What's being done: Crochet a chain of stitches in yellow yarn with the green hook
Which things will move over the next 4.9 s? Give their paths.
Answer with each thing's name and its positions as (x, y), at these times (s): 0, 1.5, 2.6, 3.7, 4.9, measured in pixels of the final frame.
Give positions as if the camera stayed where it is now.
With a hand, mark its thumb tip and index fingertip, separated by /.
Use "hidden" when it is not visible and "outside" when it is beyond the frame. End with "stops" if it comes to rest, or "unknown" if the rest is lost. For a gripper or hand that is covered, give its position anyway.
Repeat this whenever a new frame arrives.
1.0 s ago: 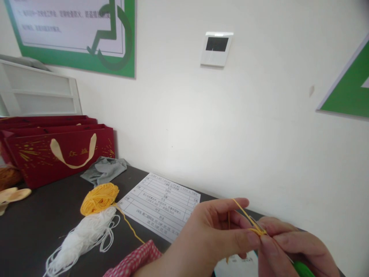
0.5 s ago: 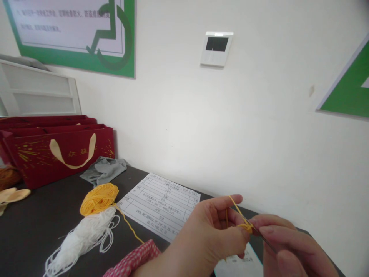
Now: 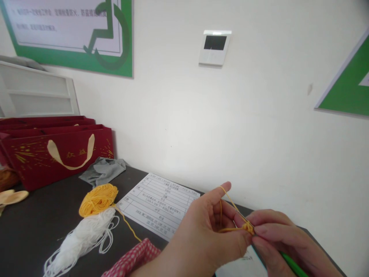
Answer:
green crochet hook: (294, 265) (293, 263) (280, 252) outside outside
yellow yarn crochet chain: (248, 228) (238, 222) (240, 218) (238, 260) (241, 264)
left hand: (276, 255)/(231, 186) (231, 219)/(221, 179) (255, 222)/(213, 171) (250, 269)/(229, 225) (253, 268)/(217, 219)
right hand: (251, 239)/(258, 239) (242, 224)/(252, 234) (289, 238)/(252, 230) (271, 267)/outside (246, 262)/outside

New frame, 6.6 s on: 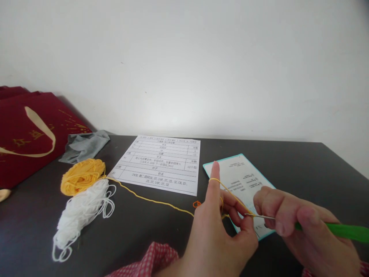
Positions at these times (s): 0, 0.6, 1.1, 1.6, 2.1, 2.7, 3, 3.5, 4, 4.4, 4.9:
green crochet hook: (340, 231) (323, 225) (319, 224) (345, 238) (322, 232) (317, 257) (321, 252) (313, 242) (328, 264) (325, 243) (330, 245)
yellow yarn crochet chain: (250, 215) (252, 210) (246, 209) (247, 213) (247, 210) (253, 215) (256, 214) (254, 213) (258, 220) (256, 213) (255, 214)
left hand: (252, 217)/(214, 163) (251, 214)/(211, 162) (239, 209)/(208, 165) (243, 215)/(204, 163) (242, 212)/(209, 163) (245, 216)/(221, 165) (249, 212)/(216, 163) (245, 211)/(211, 164) (239, 220)/(206, 168) (255, 210)/(206, 164) (259, 209)/(211, 166)
right hand: (306, 210)/(282, 239) (307, 202)/(283, 230) (305, 204)/(281, 233) (316, 218)/(286, 246) (302, 211)/(274, 233) (257, 222)/(254, 219) (260, 218)/(259, 218) (259, 216)/(255, 214) (258, 221)/(257, 223) (259, 207)/(256, 217) (261, 211)/(261, 217)

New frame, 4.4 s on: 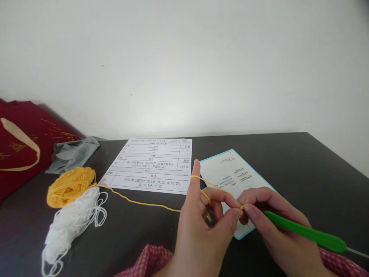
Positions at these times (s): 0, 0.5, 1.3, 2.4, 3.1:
green crochet hook: (301, 230) (305, 232) (311, 249) (316, 266) (316, 269)
yellow yarn crochet chain: (241, 207) (240, 208) (228, 203) (221, 197) (224, 197)
left hand: (239, 204)/(194, 163) (243, 203)/(200, 164) (225, 197)/(188, 163) (221, 191)/(186, 161) (223, 191)/(186, 160)
right hand: (243, 201)/(241, 210) (245, 205)/(245, 211) (254, 223)/(243, 216) (271, 256)/(249, 239) (267, 245)/(248, 240)

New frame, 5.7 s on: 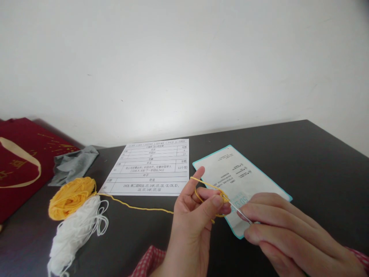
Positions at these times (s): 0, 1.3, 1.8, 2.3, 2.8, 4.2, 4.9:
green crochet hook: (245, 218) (334, 262) (318, 270) (331, 258) (311, 235) (305, 206) (301, 221)
yellow yarn crochet chain: (223, 197) (222, 196) (228, 204) (241, 215) (232, 219) (242, 208) (228, 205)
left hand: (226, 191)/(204, 168) (228, 194)/(204, 168) (224, 193)/(202, 165) (240, 209)/(206, 165) (221, 190)/(195, 159) (251, 228)/(219, 162) (229, 214)/(206, 162)
right hand: (261, 241)/(244, 243) (261, 227)/(254, 241) (264, 252)/(250, 241) (244, 218)/(253, 230) (233, 218)/(250, 230) (251, 210)/(266, 210) (229, 212)/(247, 220)

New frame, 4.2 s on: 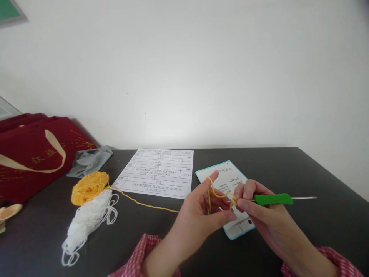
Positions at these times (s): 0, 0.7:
green crochet hook: (272, 199) (272, 212)
yellow yarn crochet chain: (233, 202) (223, 203)
left hand: (237, 215)/(218, 170) (223, 210)/(209, 170)
right hand: (238, 200)/(250, 205) (224, 206)/(236, 212)

